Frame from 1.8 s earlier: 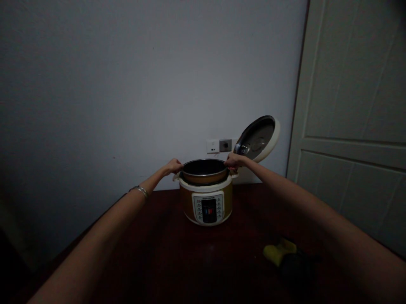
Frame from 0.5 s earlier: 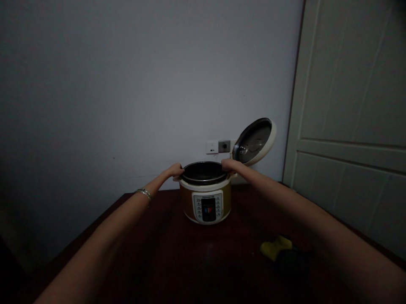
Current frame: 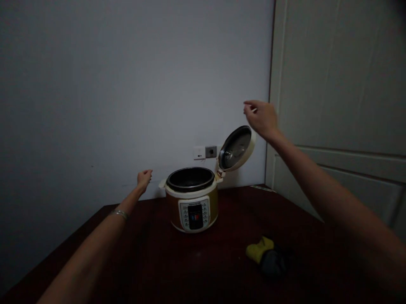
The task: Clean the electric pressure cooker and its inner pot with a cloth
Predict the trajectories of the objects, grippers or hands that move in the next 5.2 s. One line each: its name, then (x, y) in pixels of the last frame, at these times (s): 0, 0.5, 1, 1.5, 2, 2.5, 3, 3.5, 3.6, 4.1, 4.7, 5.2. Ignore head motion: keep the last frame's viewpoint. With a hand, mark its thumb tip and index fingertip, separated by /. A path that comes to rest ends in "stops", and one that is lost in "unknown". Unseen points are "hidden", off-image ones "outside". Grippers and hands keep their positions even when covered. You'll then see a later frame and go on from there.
left hand: (152, 171)/(153, 174) (146, 213)/(148, 215) (144, 213)/(147, 215) (143, 212)/(147, 215) (143, 214)/(147, 216) (144, 214)/(148, 216) (144, 213)/(148, 216) (143, 214)/(148, 216) (143, 214)/(148, 216) (144, 213)/(147, 216) (141, 169)/(144, 168) (199, 164)/(195, 163)
right hand: (245, 108)/(243, 106) (253, 143)/(250, 146) (246, 147)/(242, 146) unknown

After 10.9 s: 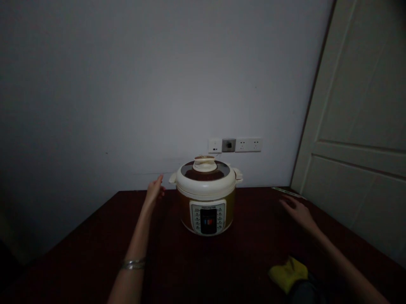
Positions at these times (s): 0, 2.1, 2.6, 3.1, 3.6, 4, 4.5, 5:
white and gold electric pressure cooker: (206, 198) (272, 211) (272, 213) (277, 215) stops
left hand: (162, 175)/(163, 182) (240, 178)/(236, 189) (230, 182)/(230, 190) (193, 199)/(193, 201) (180, 218)/(178, 209) (181, 225)/(178, 215) (181, 225)/(179, 215) unknown

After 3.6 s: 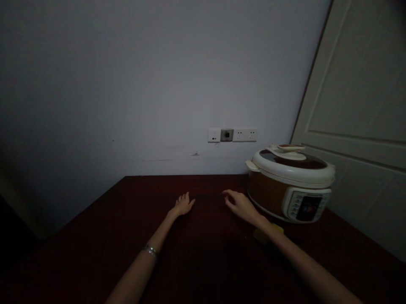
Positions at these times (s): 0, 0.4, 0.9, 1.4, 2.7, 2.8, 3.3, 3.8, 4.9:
white and gold electric pressure cooker: (290, 185) (290, 185) (290, 185) (290, 185) (290, 185) (290, 185) (290, 185) (288, 183) (278, 169)
right hand: (227, 199)/(222, 194) (215, 214)/(213, 206) (216, 214)/(214, 207) (216, 214)/(214, 207) (219, 212)/(214, 200) (226, 207)/(219, 194) (371, 147)/(374, 142) (326, 162)/(316, 162) unknown

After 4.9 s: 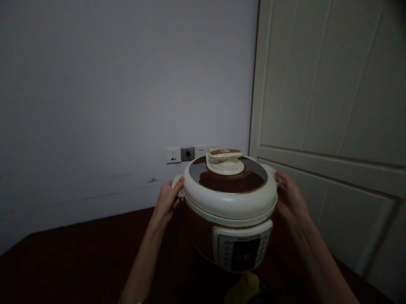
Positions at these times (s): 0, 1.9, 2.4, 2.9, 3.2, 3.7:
white and gold electric pressure cooker: (230, 211) (150, 258) (151, 251) stops

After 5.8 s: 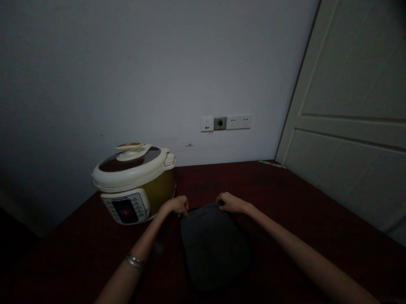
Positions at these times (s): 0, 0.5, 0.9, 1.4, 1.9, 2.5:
yellow and gray cloth: (214, 246) (217, 221) (221, 221) (222, 220) (212, 216) (214, 219)
left hand: (186, 215)/(187, 211) (196, 235)/(201, 233) (218, 226)/(215, 212) (211, 219)/(209, 206) (196, 213)/(202, 211) (208, 209)/(210, 200)
right hand: (221, 207)/(216, 205) (252, 228)/(239, 226) (239, 212)/(240, 204) (241, 210)/(237, 200) (197, 245)/(196, 212) (219, 204)/(212, 199)

